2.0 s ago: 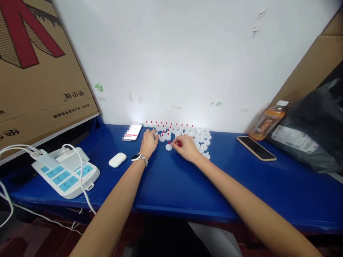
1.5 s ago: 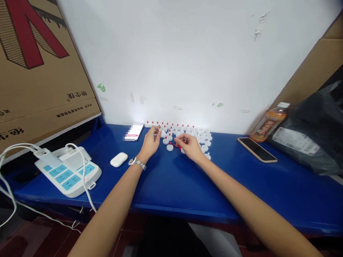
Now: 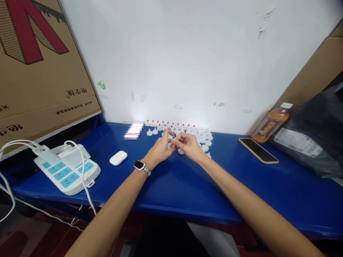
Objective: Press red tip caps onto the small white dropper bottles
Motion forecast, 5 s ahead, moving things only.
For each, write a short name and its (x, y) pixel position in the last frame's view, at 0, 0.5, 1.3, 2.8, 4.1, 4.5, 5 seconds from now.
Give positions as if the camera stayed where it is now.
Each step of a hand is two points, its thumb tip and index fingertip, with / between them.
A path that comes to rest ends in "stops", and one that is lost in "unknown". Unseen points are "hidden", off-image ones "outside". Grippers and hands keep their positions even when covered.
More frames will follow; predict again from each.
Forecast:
white plastic dropper top: (170, 145) (150, 134) hidden hidden hidden hidden hidden
small red tip cap: (172, 141) (151, 129) hidden hidden hidden hidden hidden
white plastic dropper top: (155, 131) (155, 131) (156, 134) (170, 139) (173, 141) stops
small red tip cap: hidden hidden hidden (179, 142) (176, 136) stops
left hand: (176, 146)/(175, 136) (155, 134)/(155, 131) (158, 137)/(158, 136) (173, 141)/(175, 134) (176, 144)/(174, 143) (176, 147)/(176, 144) (179, 144)/(176, 142)
right hand: (170, 141)/(176, 144) (173, 135)/(173, 137) (183, 136)/(183, 140) (180, 144)/(180, 145) (177, 135)/(178, 137) stops

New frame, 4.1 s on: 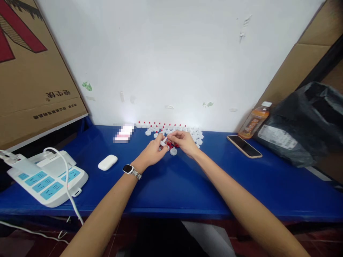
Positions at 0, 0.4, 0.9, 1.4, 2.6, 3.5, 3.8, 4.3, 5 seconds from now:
white plastic dropper top: (163, 143) (164, 144) (165, 143) (156, 136) hidden hidden hidden hidden hidden
small red tip cap: (167, 137) (167, 136) (166, 136) (156, 133) hidden hidden hidden hidden hidden
white plastic dropper top: (148, 133) (148, 133) (148, 133) hidden (148, 133) (150, 131) (161, 139) (164, 143) (166, 143)
small red tip cap: hidden hidden hidden hidden hidden hidden hidden (171, 144) (173, 136)
left hand: (167, 146)/(166, 144) (168, 148)/(167, 145) (170, 145)/(168, 143) (154, 136)/(155, 135) (145, 141)/(144, 139) (153, 135)/(149, 126) (165, 141)/(165, 136) (168, 145)/(168, 141) (170, 146)/(170, 142)
right hand: (168, 136)/(169, 138) (167, 135)/(170, 138) (165, 135)/(170, 139) (168, 136)/(171, 142) (149, 128)/(148, 130) (150, 128)/(152, 130) (171, 133)/(169, 136) (172, 146)/(172, 146) (172, 136)/(173, 137)

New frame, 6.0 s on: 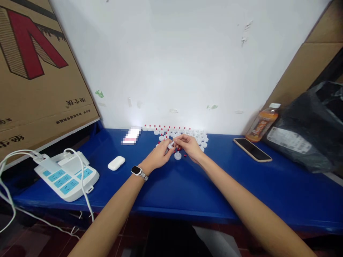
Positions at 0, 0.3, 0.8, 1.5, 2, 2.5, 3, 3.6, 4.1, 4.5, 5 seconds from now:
white plastic dropper top: (171, 146) (172, 147) (160, 140) (159, 146) hidden hidden hidden hidden hidden hidden hidden
small red tip cap: (174, 140) (173, 142) (163, 137) (160, 140) hidden hidden hidden hidden hidden hidden hidden
white plastic dropper top: (178, 156) (178, 156) (178, 156) (178, 156) (178, 156) (178, 156) (178, 156) (178, 156) (187, 155) (207, 158) (205, 159)
left hand: (175, 148)/(174, 148) (175, 148)/(173, 149) (165, 138)/(166, 141) (161, 140)/(162, 140) (165, 144)/(165, 142) (167, 142)/(167, 142) (177, 150)/(176, 149) (184, 152)/(182, 154) (192, 151)/(193, 157) (218, 164)/(217, 162) (216, 163)/(214, 162)
right hand: (174, 140)/(175, 141) (172, 139)/(174, 142) (175, 137)/(174, 141) (175, 140)/(175, 147) (168, 155)/(168, 154) (175, 144)/(175, 146) (189, 136)/(187, 143) (194, 145)/(193, 150) (205, 144)/(203, 147) (224, 154)/(225, 150) (219, 151)/(220, 153)

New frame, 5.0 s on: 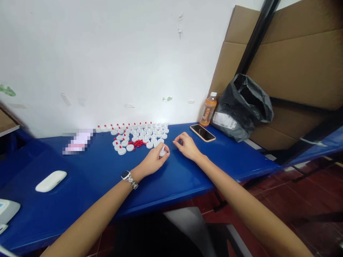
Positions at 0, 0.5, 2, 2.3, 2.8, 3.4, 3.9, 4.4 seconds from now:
white plastic dropper top: (163, 151) (140, 148) (138, 150) (132, 146) (97, 135) (102, 133) stops
small red tip cap: (174, 142) (138, 136) (131, 145) (128, 141) (100, 131) stops
left hand: (170, 154)/(168, 153) (146, 148)/(141, 141) (141, 155)/(139, 137) (135, 147)/(137, 142) (104, 132)/(106, 131) (107, 132)/(103, 129) (123, 145)/(120, 143) (124, 140)/(120, 140)
right hand: (174, 142)/(175, 143) (139, 134)/(140, 136) (133, 146)/(135, 149) (132, 142)/(136, 143) (114, 128)/(115, 132) (125, 131)/(126, 135) (134, 132)/(134, 130) (135, 134)/(136, 133)

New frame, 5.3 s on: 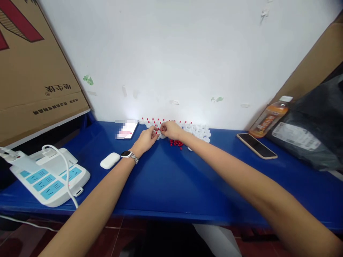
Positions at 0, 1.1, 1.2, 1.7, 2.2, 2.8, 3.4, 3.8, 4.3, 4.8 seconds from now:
white plastic dropper top: (156, 134) (178, 146) (174, 145) (156, 140) (158, 141) (172, 145) (171, 144) (158, 138) (163, 141) (170, 145)
left hand: (159, 135)/(159, 133) (184, 152)/(183, 145) (179, 149)/(178, 146) (163, 141)/(158, 145) (164, 142)/(159, 147) (178, 147)/(173, 151) (176, 146)/(172, 148) (163, 139)/(158, 143) (169, 142)/(163, 146) (177, 146)/(172, 149)
right hand: (163, 133)/(160, 132) (184, 144)/(182, 146) (180, 141)/(178, 142) (170, 147)/(170, 146) (167, 144)/(169, 146) (176, 141)/(180, 141) (173, 138)/(175, 143) (173, 146)/(171, 144) (171, 149)/(172, 149) (178, 139)/(179, 140)

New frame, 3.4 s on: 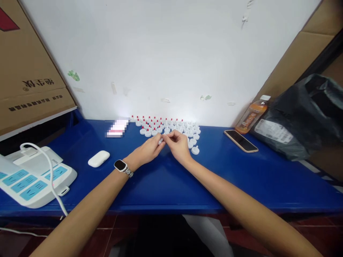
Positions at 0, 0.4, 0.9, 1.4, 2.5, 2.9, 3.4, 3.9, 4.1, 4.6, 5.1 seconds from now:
white plastic dropper top: (161, 141) (149, 135) (153, 139) (160, 141) (163, 142) (158, 139) (157, 141) (151, 139) (133, 123) (137, 126) hidden
small red tip cap: hidden hidden (163, 142) (165, 137) (166, 138) (162, 136) (162, 138) (161, 137) (137, 118) (139, 121) hidden
left hand: (165, 142)/(162, 145) (153, 136)/(149, 140) (159, 139)/(153, 143) (166, 142)/(162, 146) (169, 144)/(163, 148) (164, 140)/(159, 144) (164, 146)/(161, 142) (160, 139)/(161, 139) (140, 122)/(140, 121) (142, 126)/(142, 125) (161, 134)/(162, 133)
right hand: (162, 134)/(165, 139) (163, 143)/(161, 142) (162, 146)/(163, 146) (167, 135)/(168, 137) (167, 135)/(171, 140) (169, 137)/(174, 139) (163, 140)/(164, 140) (163, 138)/(164, 140) (165, 136)/(166, 141) (170, 136)/(170, 141) (166, 130)/(166, 131)

